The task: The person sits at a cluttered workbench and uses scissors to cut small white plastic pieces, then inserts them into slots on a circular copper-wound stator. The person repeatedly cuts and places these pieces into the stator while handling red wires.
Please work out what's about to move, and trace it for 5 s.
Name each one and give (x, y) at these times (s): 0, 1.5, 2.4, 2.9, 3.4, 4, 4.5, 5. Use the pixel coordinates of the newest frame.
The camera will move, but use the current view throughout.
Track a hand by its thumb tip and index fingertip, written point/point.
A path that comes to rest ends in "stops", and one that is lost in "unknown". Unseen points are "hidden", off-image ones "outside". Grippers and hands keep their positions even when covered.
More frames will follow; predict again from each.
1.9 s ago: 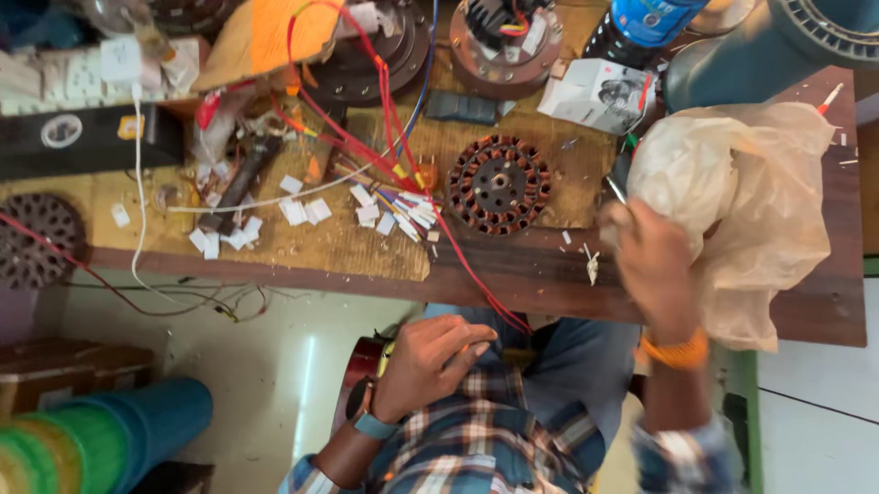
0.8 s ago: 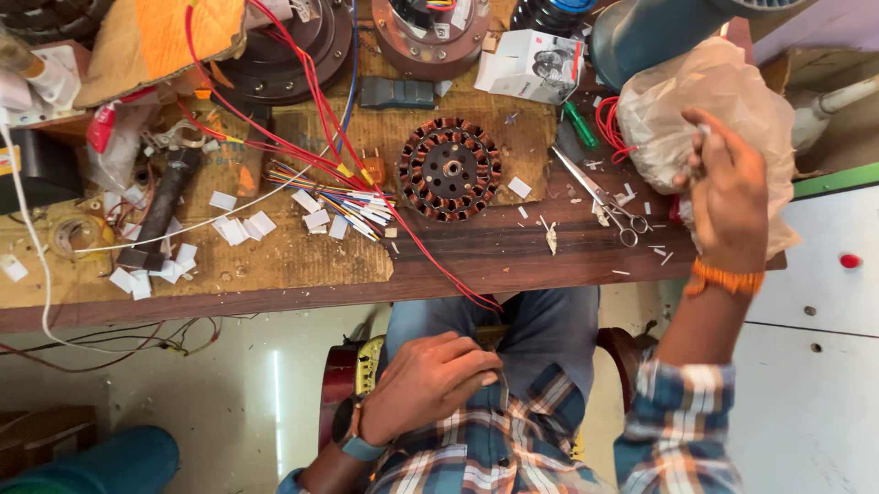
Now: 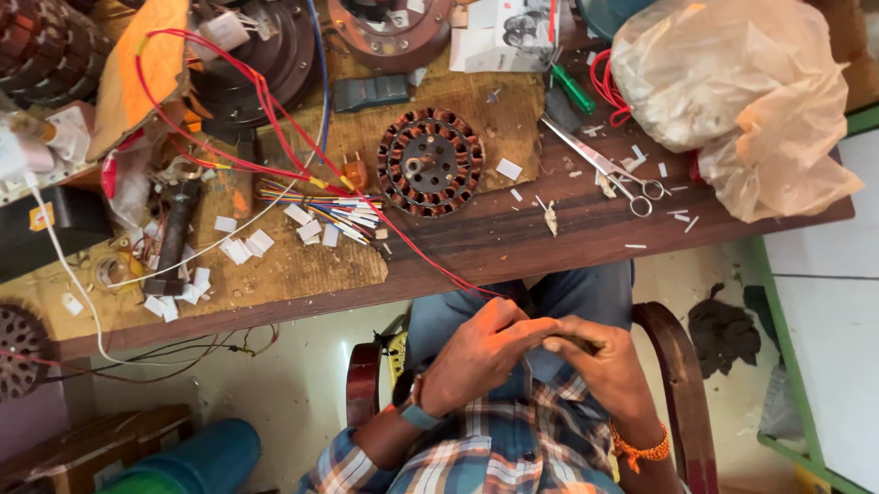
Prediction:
steel scissors: (608, 170) (648, 227) (668, 198) (585, 303) (539, 339) (534, 343) (524, 345) (628, 308)
small white plastic piece: hidden (478, 303) (449, 300) (520, 277) (521, 290) (517, 293) (506, 295) (489, 300)
left hand: (527, 348)/(553, 325) (475, 283)/(483, 266) (443, 302)/(426, 263) (507, 278)/(509, 265) (515, 280)/(516, 280) (510, 282)/(514, 282) (499, 282)/(502, 285) (489, 293)/(501, 284)
right hand: (550, 343)/(545, 328) (655, 278)/(698, 219) (662, 173)/(689, 173) (560, 368)/(552, 325) (537, 414)/(511, 367) (534, 422)/(508, 369) (526, 419)/(509, 380) (567, 361)/(556, 325)

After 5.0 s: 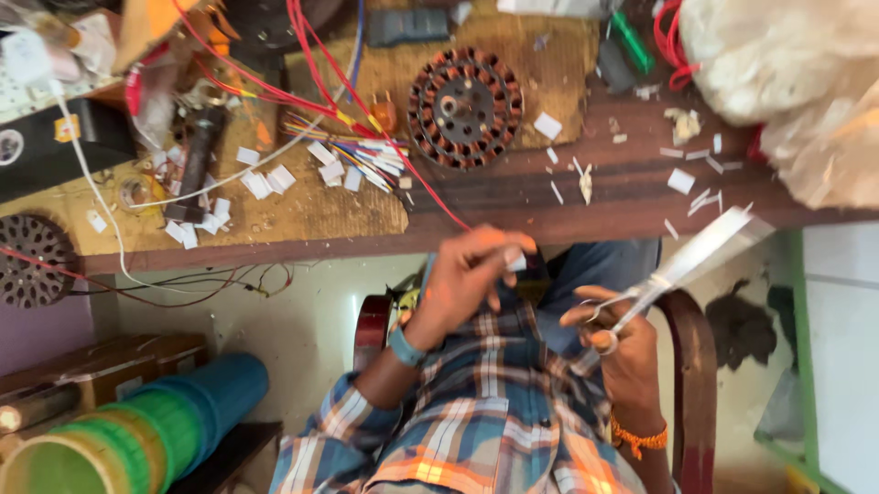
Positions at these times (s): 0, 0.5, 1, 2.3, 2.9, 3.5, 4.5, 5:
steel scissors: (662, 281) (615, 266) (640, 289) (531, 303) (523, 297) (586, 277) (662, 272) (670, 279)
small white plastic piece: (516, 261) (529, 269) (540, 276) (506, 239) (496, 245) (486, 222) (566, 288) (560, 280)
left hand: (517, 253)/(530, 246) (524, 304)/(542, 272) (550, 286)/(550, 277) (499, 229)/(503, 226) (489, 234)/(494, 228) (471, 219)/(475, 209) (552, 292)/(559, 279) (546, 278)/(552, 269)
right hand: (585, 329)/(577, 294) (545, 300)/(549, 276) (555, 284)/(571, 273) (527, 381)/(505, 337) (515, 375)/(507, 344) (538, 336)/(537, 300) (559, 294)/(578, 285) (573, 304)/(577, 285)

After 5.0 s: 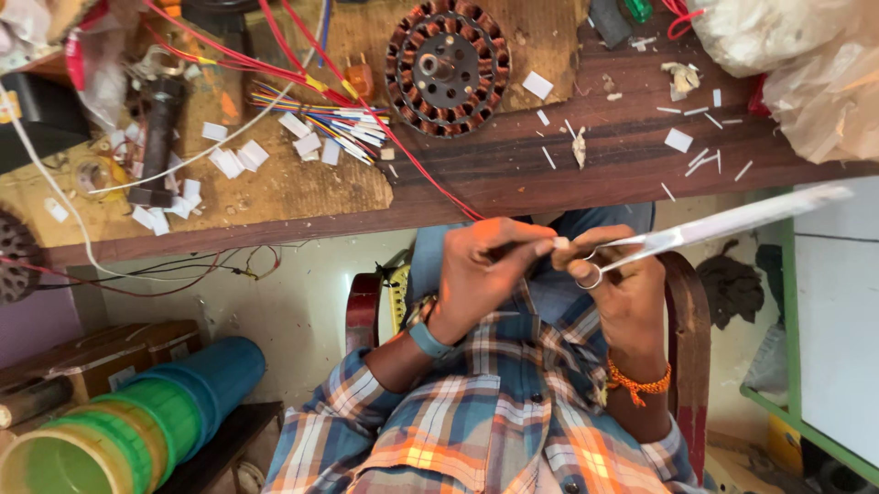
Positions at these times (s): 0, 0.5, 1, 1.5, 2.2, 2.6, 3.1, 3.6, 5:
steel scissors: (673, 237) (526, 258) (614, 227) (609, 119) stops
small white plastic piece: (560, 244) (514, 201) (459, 186) (481, 226) (516, 220) (517, 213) (533, 220) (508, 213) (511, 57)
left hand: (546, 243)/(552, 233) (500, 200)/(508, 196) (451, 188)/(457, 182) (477, 230)/(476, 225) (508, 217)/(514, 215) (509, 212)/(506, 214) (526, 226)/(529, 222) (501, 224)/(500, 206) (451, 109)/(444, 63)
right hand: (574, 268)/(577, 248) (519, 327)/(507, 291) (596, 278)/(605, 238) (616, 165)/(620, 118) (527, 225)/(528, 216) (528, 219)/(526, 204) (544, 209)/(528, 213) (517, 214)/(519, 208) (518, 53)/(526, 50)

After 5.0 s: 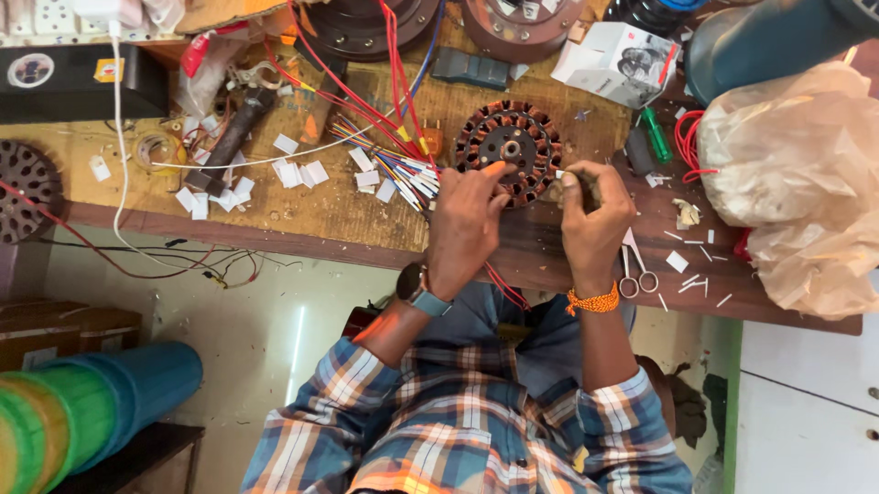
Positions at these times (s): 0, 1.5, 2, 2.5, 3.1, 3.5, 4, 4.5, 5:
small white plastic piece: (560, 174) (539, 190) (534, 182) (531, 186) (537, 193) hidden hidden hidden (637, 274)
left hand: (503, 200)/(511, 165) (473, 231)/(480, 194) (465, 226)/(472, 184) (466, 231)/(476, 191) (464, 224)/(472, 186) (466, 217)/(475, 188) (442, 227)/(448, 191) (477, 215)/(496, 184) (554, 265)/(535, 236)
right hand: (568, 173)/(574, 173) (544, 194)/(546, 186) (540, 184)/(542, 179) (545, 187)/(533, 179) (546, 177)/(548, 176) (527, 213)/(524, 188) (504, 259)/(501, 249) (541, 279)/(535, 269) (644, 271)/(631, 262)

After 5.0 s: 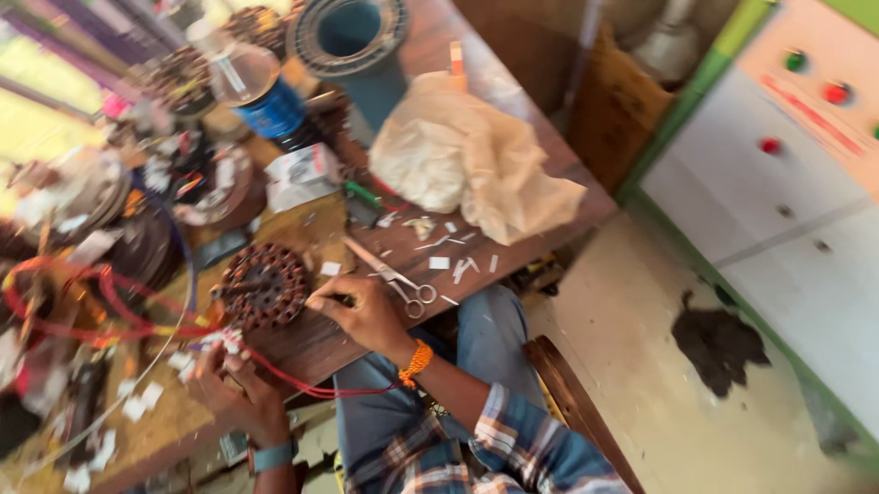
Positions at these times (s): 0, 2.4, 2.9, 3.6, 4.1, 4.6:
small white plastic piece: (309, 301) hidden hidden hidden (272, 303) (289, 290)
right hand: (302, 297)/(303, 296) (248, 340)/(245, 328) (250, 336)/(249, 327) (258, 324)/(258, 318) (273, 304)/(281, 302) (298, 280)/(302, 281)

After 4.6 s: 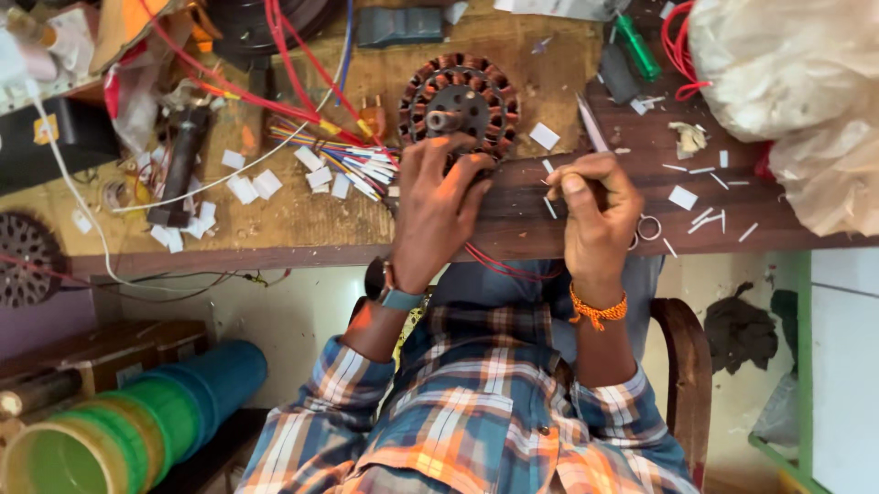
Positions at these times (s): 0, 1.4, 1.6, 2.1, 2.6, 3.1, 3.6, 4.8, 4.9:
small white plastic piece: (547, 182) (506, 157) (511, 154) (506, 154) (516, 150) (510, 156) hidden hidden hidden
left hand: (483, 185)/(486, 158) (492, 168)/(481, 115) (491, 168)/(480, 115) (489, 165)/(483, 111) (494, 162)/(483, 112) (491, 167)/(490, 133) (495, 166)/(490, 149) (494, 174)/(489, 167) (494, 176)/(487, 168)
right hand: (570, 178)/(569, 180) (517, 167)/(528, 166) (523, 161)/(533, 163) (518, 154)/(526, 151) (526, 153)/(537, 157) (522, 158)/(531, 157) (520, 164)/(527, 158) (531, 214)/(528, 187) (527, 209)/(529, 171)

